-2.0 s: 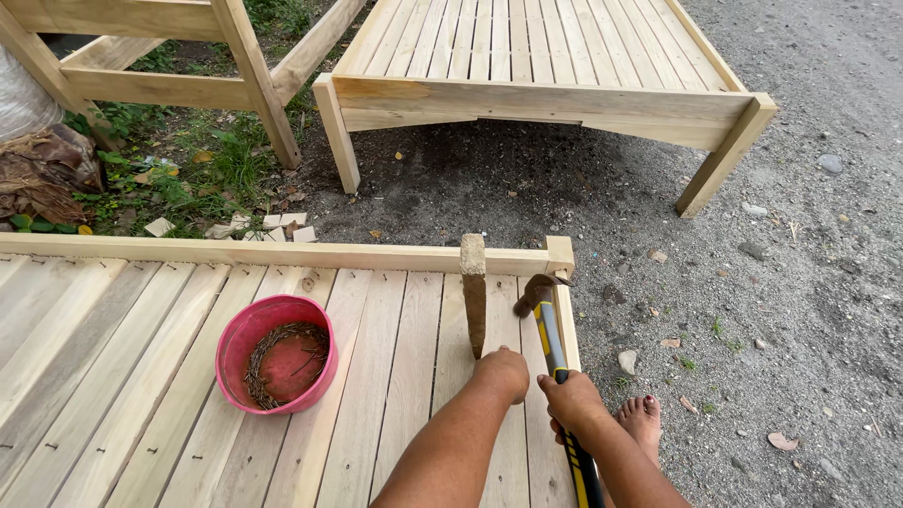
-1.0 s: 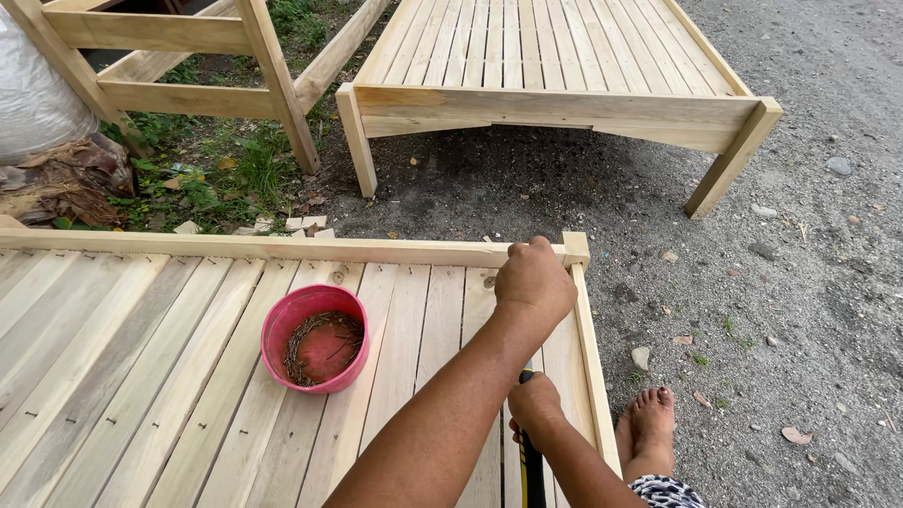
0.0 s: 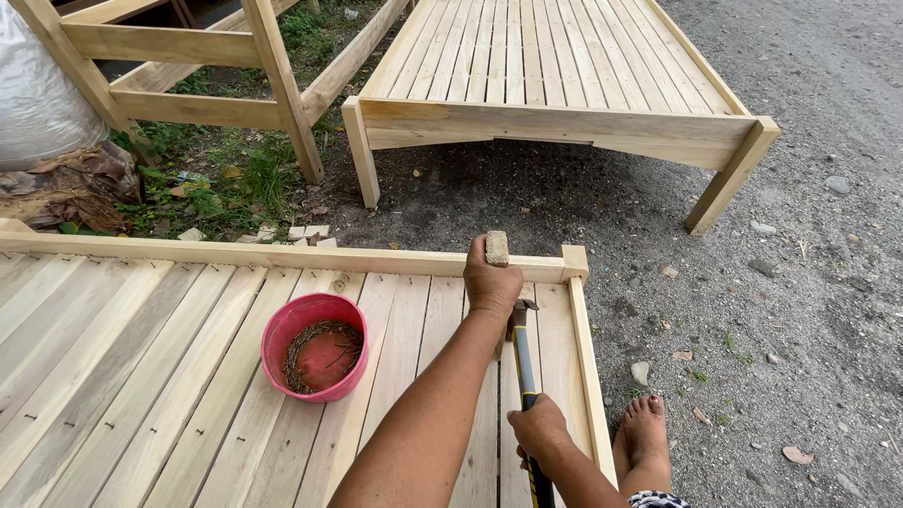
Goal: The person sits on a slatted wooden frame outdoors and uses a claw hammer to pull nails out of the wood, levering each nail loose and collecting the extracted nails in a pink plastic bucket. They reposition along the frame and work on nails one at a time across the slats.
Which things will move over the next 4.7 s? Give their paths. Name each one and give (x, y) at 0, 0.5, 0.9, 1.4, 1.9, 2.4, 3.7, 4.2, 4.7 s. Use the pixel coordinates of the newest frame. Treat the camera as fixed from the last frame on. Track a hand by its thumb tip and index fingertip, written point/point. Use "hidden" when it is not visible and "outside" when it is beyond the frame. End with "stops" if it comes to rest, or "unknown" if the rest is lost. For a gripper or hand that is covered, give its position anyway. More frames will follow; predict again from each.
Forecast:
yellow and black claw hammer: (528, 394) (525, 383) (530, 372) (503, 384) (513, 383) (517, 387) (464, 289) (499, 306) (477, 365)
tapered wooden wedge: (497, 275) (483, 278) (607, 153) (390, 250) (360, 290) (370, 273) (381, 269) (387, 270) (388, 267)
left hand: (506, 264)/(491, 236) (507, 264)/(492, 239) (611, 187)/(610, 129) (356, 229)/(340, 190) (344, 273)/(320, 237) (361, 264)/(342, 230) (383, 259)/(375, 242) (388, 263)/(379, 239) (391, 259)/(380, 232)
right hand: (509, 414)/(524, 417) (507, 402)/(523, 407) (509, 376)/(522, 395) (491, 407)/(510, 407) (499, 403)/(514, 405) (504, 410)/(519, 410) (435, 316)/(459, 318) (474, 330)/(494, 334) (464, 383)/(480, 383)

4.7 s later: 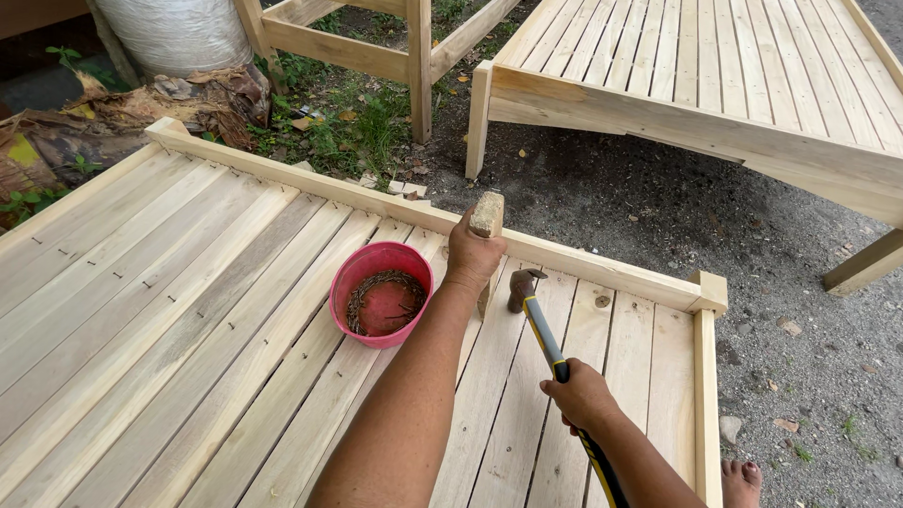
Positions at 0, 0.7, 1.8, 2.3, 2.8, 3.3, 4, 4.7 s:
yellow and black claw hammer: (559, 367) (555, 380) (567, 297) (564, 293) (569, 326) (561, 332) (553, 350) (576, 263)
right hand: (542, 381)/(557, 385) (547, 434)/(563, 439) (551, 349)/(568, 351) (546, 346)/(565, 347) (549, 370)/(567, 376) (549, 380)/(566, 383) (542, 401)/(560, 404) (550, 345)/(572, 349)

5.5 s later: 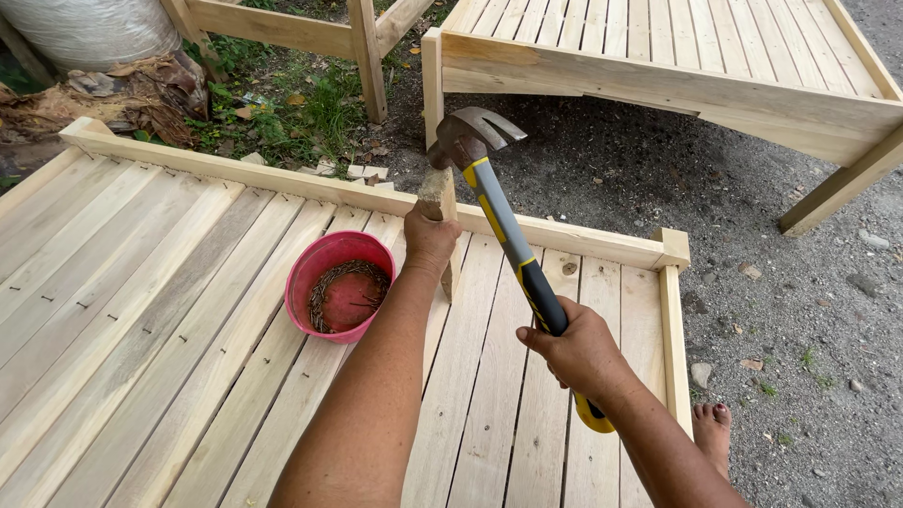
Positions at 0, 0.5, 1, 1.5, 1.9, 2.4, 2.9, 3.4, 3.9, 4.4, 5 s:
yellow and black claw hammer: (525, 264) (511, 261) (511, 242) (516, 260) (514, 294) (512, 294) (503, 325) (499, 317) (518, 345) (505, 342) (514, 344)
tapered wooden wedge: (442, 219) (441, 224) (440, 220) (442, 218) (441, 217) (441, 217) (431, 242) (417, 278) (439, 268) (423, 249) (569, 204)
left hand: (454, 226)/(451, 212) (455, 237)/(438, 213) (460, 239)/(442, 213) (460, 236)/(442, 212) (461, 239)/(443, 215) (460, 236)/(442, 213) (445, 255)/(443, 242) (434, 286)/(427, 254) (453, 269)/(431, 240) (456, 248)/(436, 229) (566, 231)/(555, 184)
right hand: (516, 337)/(536, 339) (510, 321)/(522, 319) (509, 305)/(523, 303) (515, 312)/(531, 312) (518, 347)/(529, 341) (518, 339)/(525, 332) (491, 379)/(506, 376) (484, 314)/(491, 336) (497, 360)/(511, 378) (478, 364)/(493, 380) (488, 372)/(502, 386)

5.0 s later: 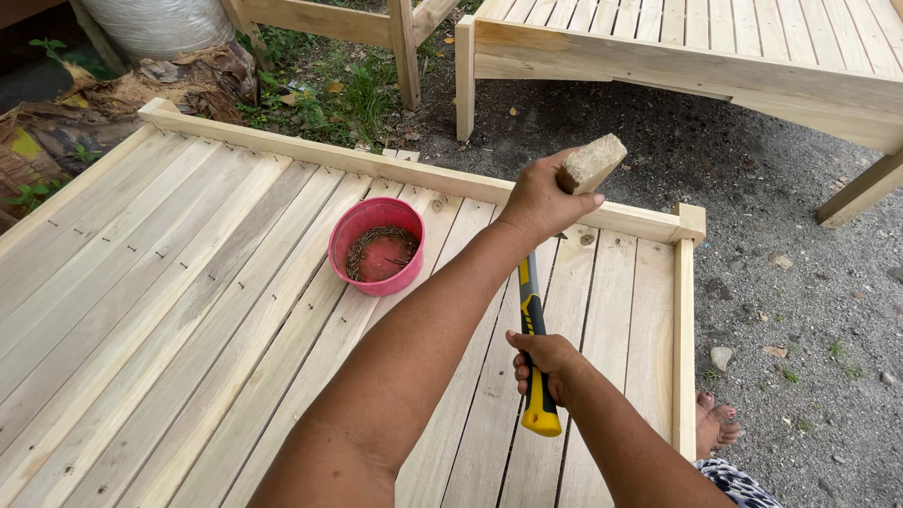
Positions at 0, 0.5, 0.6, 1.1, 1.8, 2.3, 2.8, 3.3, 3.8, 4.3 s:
yellow and black claw hammer: (532, 310) (536, 304) (527, 301) (448, 286) (395, 329) (387, 335) (381, 323) (371, 311) stops
tapered wooden wedge: (586, 171) (415, 254) (367, 266) (302, 289) (251, 336) (254, 339) (257, 312) stops
left hand: (586, 204)/(577, 160) (451, 279)/(459, 244) (417, 281)/(424, 245) (359, 309)/(374, 268) (322, 362)/(304, 310) (354, 353)/(304, 316) (353, 335)/(302, 304) (343, 329)/(300, 306) (342, 347)/(300, 318) (343, 345)/(302, 316)
right hand: (507, 335)/(520, 349) (515, 306)/(530, 325) (505, 309)/(521, 324) (434, 319)/(455, 330) (389, 375)/(411, 375) (378, 371)/(404, 384) (373, 357)/(397, 371) (370, 328)/(397, 353) (371, 321)/(402, 347) (365, 334)/(396, 357)

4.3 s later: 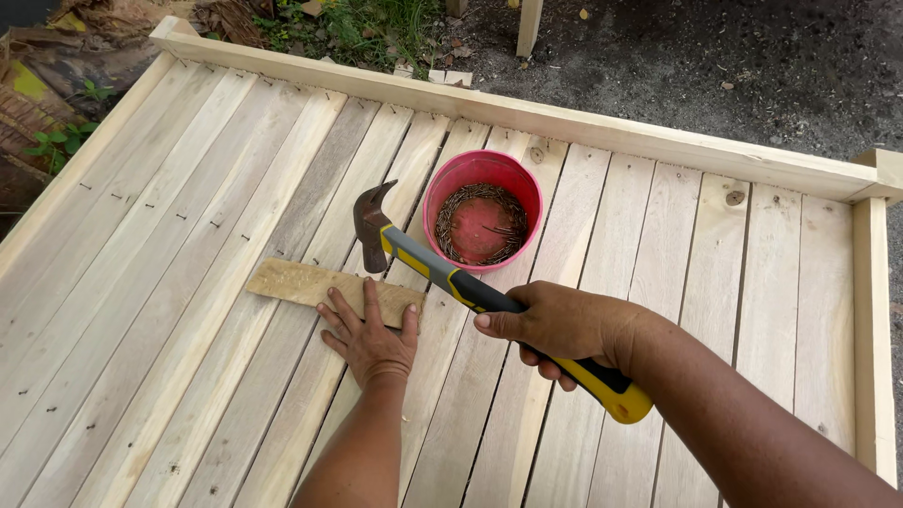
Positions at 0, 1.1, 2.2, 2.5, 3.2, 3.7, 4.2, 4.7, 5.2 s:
yellow and black claw hammer: (471, 289) (452, 289) (498, 303) (508, 314) (430, 305) (438, 295) (422, 302) (407, 270) (473, 235)
pink plastic bucket of nails: (483, 210) (483, 210) (483, 210) (483, 210) (483, 210) (483, 210) (483, 210) (483, 210) (462, 196)
left hand: (413, 308)/(366, 278) (426, 300)/(363, 275) (418, 304)/(359, 280) (427, 292)/(367, 269) (431, 295)/(371, 267) (437, 286)/(381, 263) (436, 290)/(388, 258) (453, 262)/(412, 232) (438, 233)/(428, 221)
right hand: (475, 325)/(503, 344) (457, 322)/(486, 337) (501, 346)/(535, 367) (507, 358)/(544, 379) (427, 343)/(451, 357) (430, 356)/(456, 348) (422, 368)/(445, 356) (417, 334)/(433, 321) (464, 292)/(480, 285)

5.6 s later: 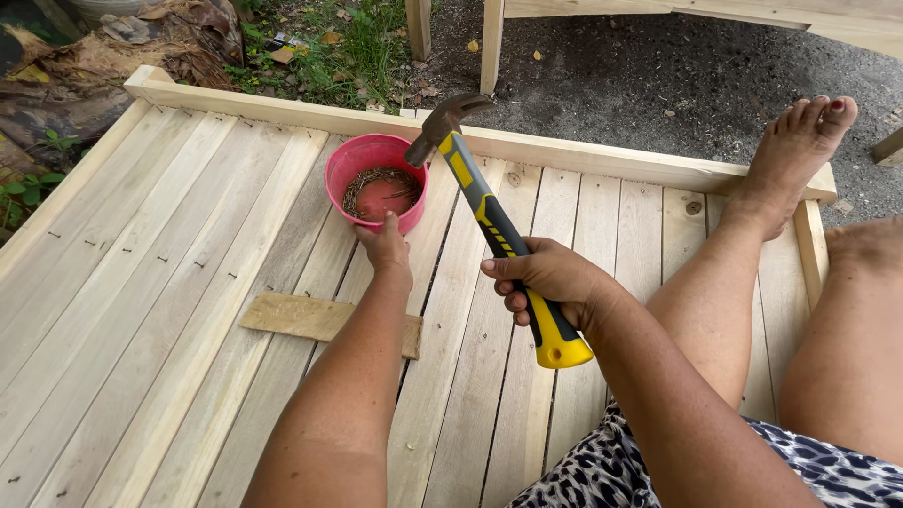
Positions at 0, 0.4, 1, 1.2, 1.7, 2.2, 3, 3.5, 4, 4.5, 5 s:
yellow and black claw hammer: (495, 222) (505, 246) (528, 256) (544, 263) (560, 260) (557, 269) (552, 273) (555, 275) (562, 264) (595, 164) (590, 168)
tapered wooden wedge: (327, 322) (327, 322) (323, 309) (329, 317) (385, 211) (492, 153) (494, 151) (486, 155) (492, 151) stops
pink plastic bucket of nails: (377, 185) (364, 166) stops
left hand: (395, 216)/(360, 219) (409, 363)/(406, 310) (400, 330)/(403, 304) (402, 334)/(413, 293) (428, 210)/(413, 144) (506, 181)/(504, 98) (508, 176)/(509, 100) (499, 181)/(496, 117) (503, 177)/(500, 101) (507, 166)/(490, 99) (503, 172)/(490, 109)
right hand: (482, 267)/(497, 266) (488, 283)/(503, 285) (508, 297)/(522, 301) (518, 297)/(532, 304) (532, 295)/(545, 299) (531, 310)/(547, 311) (531, 311)/(544, 313) (537, 311)/(550, 312) (539, 296)/(553, 300) (558, 242)/(581, 246) (562, 256)/(586, 257)

